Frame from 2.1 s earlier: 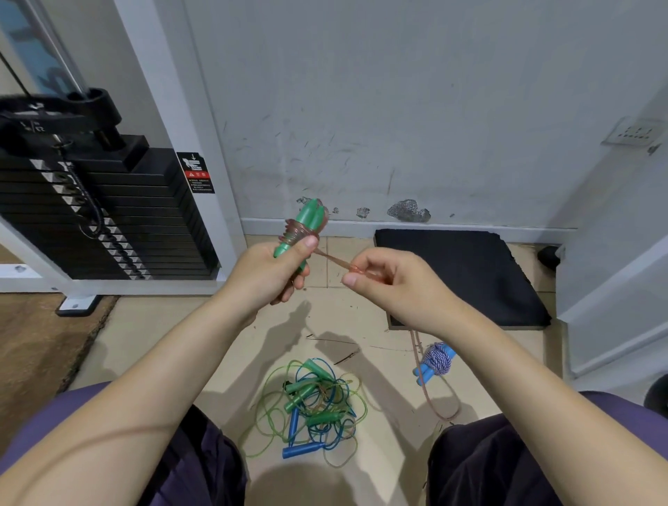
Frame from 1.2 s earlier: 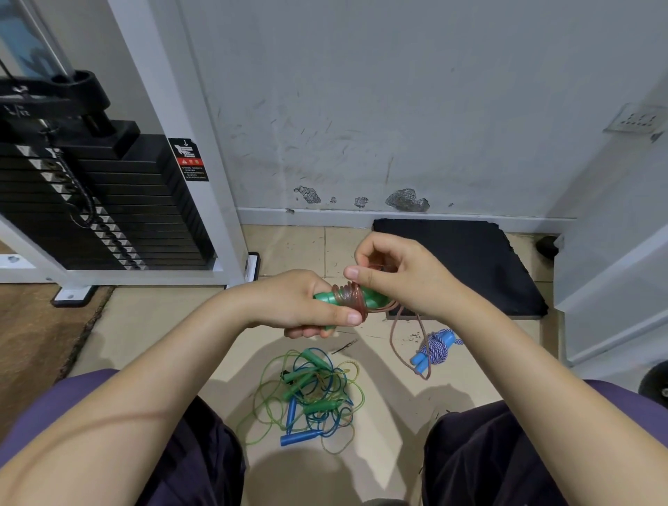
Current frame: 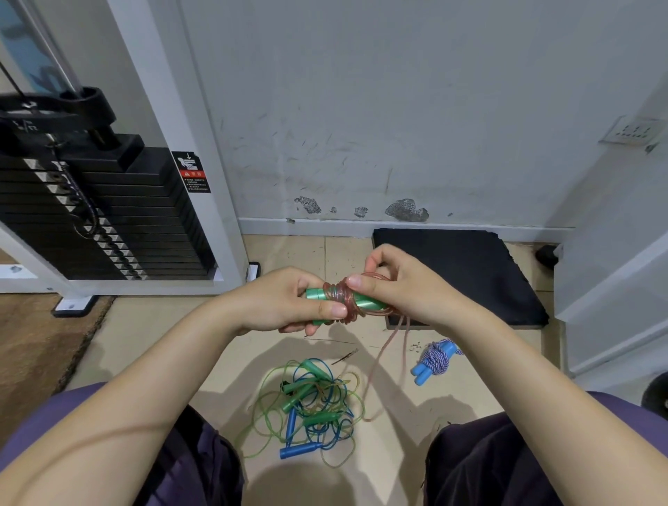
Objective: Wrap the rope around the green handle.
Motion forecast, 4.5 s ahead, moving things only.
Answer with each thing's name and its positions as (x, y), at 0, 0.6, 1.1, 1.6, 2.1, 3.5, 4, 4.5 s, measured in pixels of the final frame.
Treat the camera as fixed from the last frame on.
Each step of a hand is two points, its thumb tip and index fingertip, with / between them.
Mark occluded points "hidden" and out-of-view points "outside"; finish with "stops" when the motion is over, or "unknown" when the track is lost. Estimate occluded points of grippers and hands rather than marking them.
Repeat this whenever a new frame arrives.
green-handled jump rope with red cord: (340, 300) (351, 313) (354, 302) (342, 266) (300, 215) (331, 271) (345, 319) (342, 318)
left hand: (352, 312)/(336, 320) (352, 332)/(324, 328) (351, 318)/(341, 320) (347, 280)/(341, 304) (301, 217)/(312, 245) (338, 279)/(325, 298) (347, 333)/(331, 338) (358, 325)/(358, 328)
right hand: (345, 278)/(363, 277) (350, 276)/(359, 290) (344, 270)/(354, 284) (357, 255)/(349, 266) (356, 263)/(361, 288) (344, 270)/(351, 286) (334, 297)/(365, 302) (332, 297)/(361, 304)

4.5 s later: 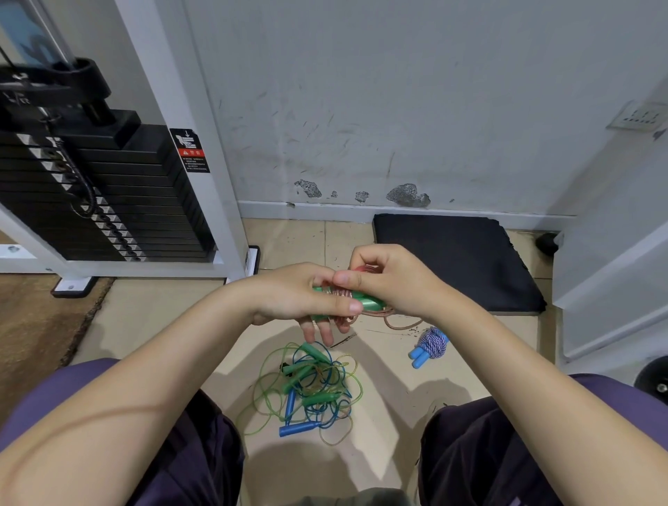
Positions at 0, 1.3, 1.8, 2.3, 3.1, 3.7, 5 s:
green-handled jump rope with red cord: (343, 298) (306, 221) (316, 227) (297, 219) (330, 242) (307, 224) (329, 234)
left hand: (359, 306)/(359, 309) (316, 214)/(309, 218) (332, 230)/(321, 229) (314, 217)/(300, 216) (347, 248)/(333, 239) (324, 221)/(307, 222) (341, 231)/(335, 227)
right hand: (333, 278)/(363, 285) (342, 265)/(347, 288) (377, 228)/(369, 226) (387, 237)/(389, 226) (375, 224)/(374, 210) (354, 261)/(345, 255) (375, 230)/(377, 220)

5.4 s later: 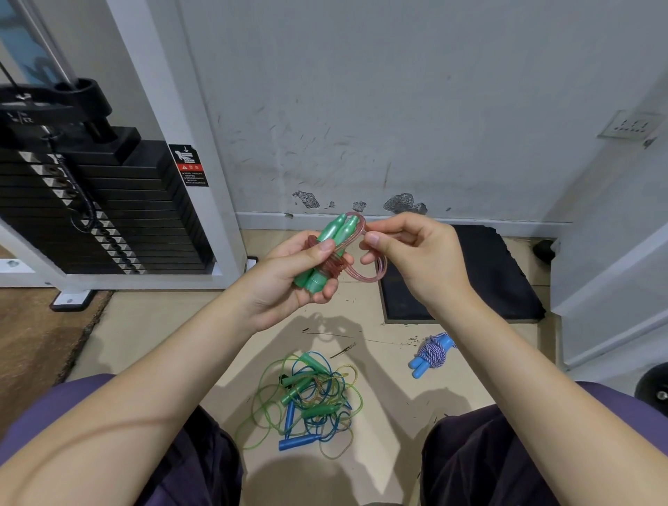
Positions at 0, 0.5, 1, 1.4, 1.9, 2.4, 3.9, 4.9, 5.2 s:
green-handled jump rope with red cord: (328, 251) (330, 257) (324, 251) (330, 258) (325, 252) (329, 258) (327, 281) (328, 292) (326, 291)
left hand: (333, 243)/(342, 242) (337, 246)/(349, 250) (332, 237)/(335, 240) (342, 248)/(343, 256) (332, 241)/(332, 243) (347, 246)/(342, 251) (347, 301)/(336, 284) (355, 288)/(349, 292) (351, 288)/(349, 284)
right hand: (368, 238)/(369, 231) (357, 244)/(362, 239) (352, 250)/(350, 226) (356, 247)/(364, 243) (354, 248)/(354, 244) (354, 251)/(357, 251) (379, 230)/(382, 244) (418, 211)/(433, 225) (407, 217)/(419, 233)

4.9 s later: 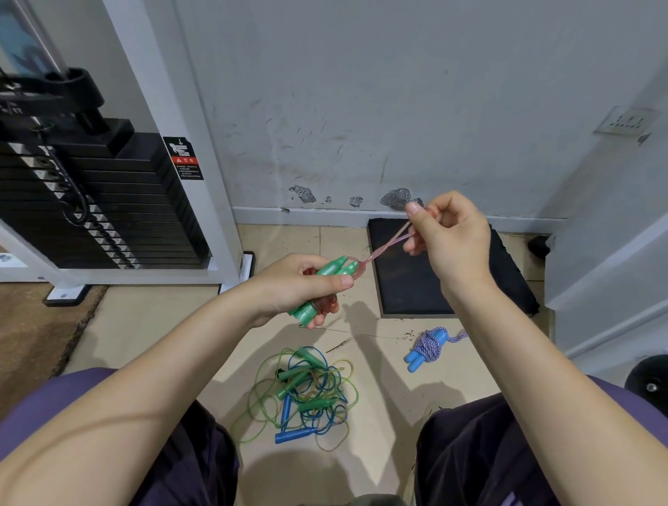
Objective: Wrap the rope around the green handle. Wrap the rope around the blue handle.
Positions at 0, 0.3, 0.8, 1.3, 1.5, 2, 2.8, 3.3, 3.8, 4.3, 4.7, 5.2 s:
green-handled jump rope with red cord: (324, 286) (322, 285) (315, 295) (339, 275) (361, 317) (401, 317) (393, 335) stops
blue-handled jump rope with tan cord: (300, 425) (300, 425) (300, 425) (300, 425) (300, 425) (300, 425) (301, 417) (312, 396) (333, 263) (321, 222) (322, 261) (309, 267)
tangle of green and blue jump ropes: (304, 388) (304, 388) (304, 388) (304, 388) (304, 388) (304, 388) (311, 386) (318, 378) (315, 335) (289, 406) (313, 412) (295, 397)
left hand: (351, 282)/(344, 286) (347, 282)/(344, 278) (347, 297)/(338, 299) (357, 275)/(343, 271) (372, 312)/(358, 312) (382, 311)/(372, 306) (309, 367)/(300, 363) (348, 340)/(348, 325) (332, 263)/(333, 276) (330, 246)/(335, 237) (332, 265)/(332, 284) (323, 260)/(318, 281)
right hand: (413, 205)/(428, 219) (402, 211)/(415, 227) (381, 233)/(404, 246) (406, 222)/(422, 234) (417, 282)/(430, 294) (419, 304)/(443, 300) (336, 363)/(339, 362) (353, 328)/(354, 329) (367, 210)/(363, 216) (391, 128)/(384, 143) (373, 205)/(369, 219) (381, 221)/(386, 181)

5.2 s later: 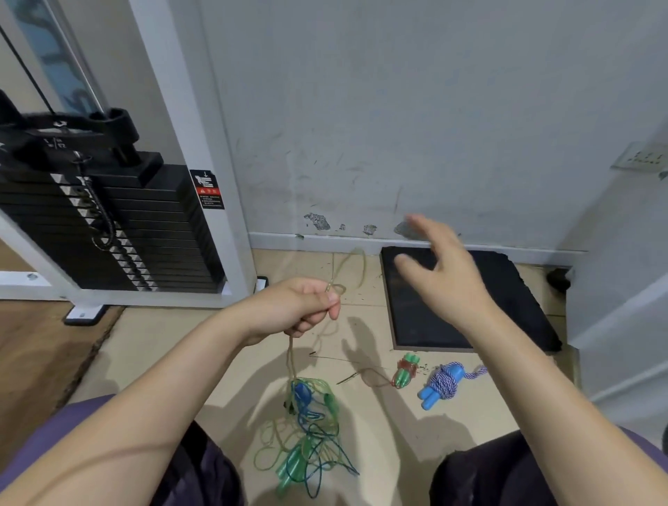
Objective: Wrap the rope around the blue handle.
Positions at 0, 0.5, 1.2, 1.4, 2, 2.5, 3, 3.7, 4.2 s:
blue-handled jump rope with tan cord: (326, 303) (329, 314) (315, 332) (320, 358) (312, 330) (315, 342) (300, 338) (288, 333) (278, 332)
left hand: (338, 294)/(334, 315) (336, 310)/(338, 327) (348, 303)/(354, 322) (358, 324)/(363, 341) (342, 298)/(347, 315) (363, 310)/(363, 324) (352, 309)/(353, 324) (342, 302)/(342, 315) (327, 309)/(330, 322)
right hand: (397, 257)/(403, 218) (373, 285)/(377, 300) (387, 292)/(385, 264) (360, 325)/(358, 313) (427, 266)/(417, 275) (360, 328)/(374, 320) (371, 314)/(381, 314) (381, 302)/(384, 287) (389, 283)/(392, 287)

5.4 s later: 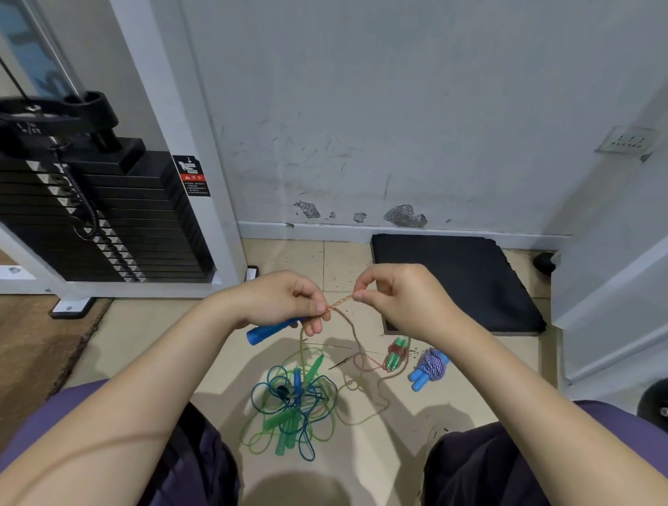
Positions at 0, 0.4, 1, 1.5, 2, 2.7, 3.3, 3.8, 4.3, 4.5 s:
blue-handled jump rope with tan cord: (274, 328) (277, 316) (280, 327) (269, 322) (277, 321) (269, 322) (262, 320) (275, 314) (294, 320) (301, 318)
left hand: (324, 306)/(328, 319) (335, 279)/(333, 291) (339, 301)/(339, 315) (326, 295)/(325, 309) (338, 296)/(337, 310) (332, 280)/(329, 298) (321, 281)/(320, 301) (318, 281)/(319, 299) (342, 299)/(343, 306) (340, 318)/(348, 306)
right hand: (353, 290)/(358, 292) (347, 297)/(357, 267) (337, 313)/(345, 291) (347, 296)/(360, 269) (338, 319)/(359, 311) (341, 296)/(352, 276) (357, 281)/(365, 271) (408, 249)/(403, 251) (368, 262)/(377, 265) (372, 266)/(380, 264)

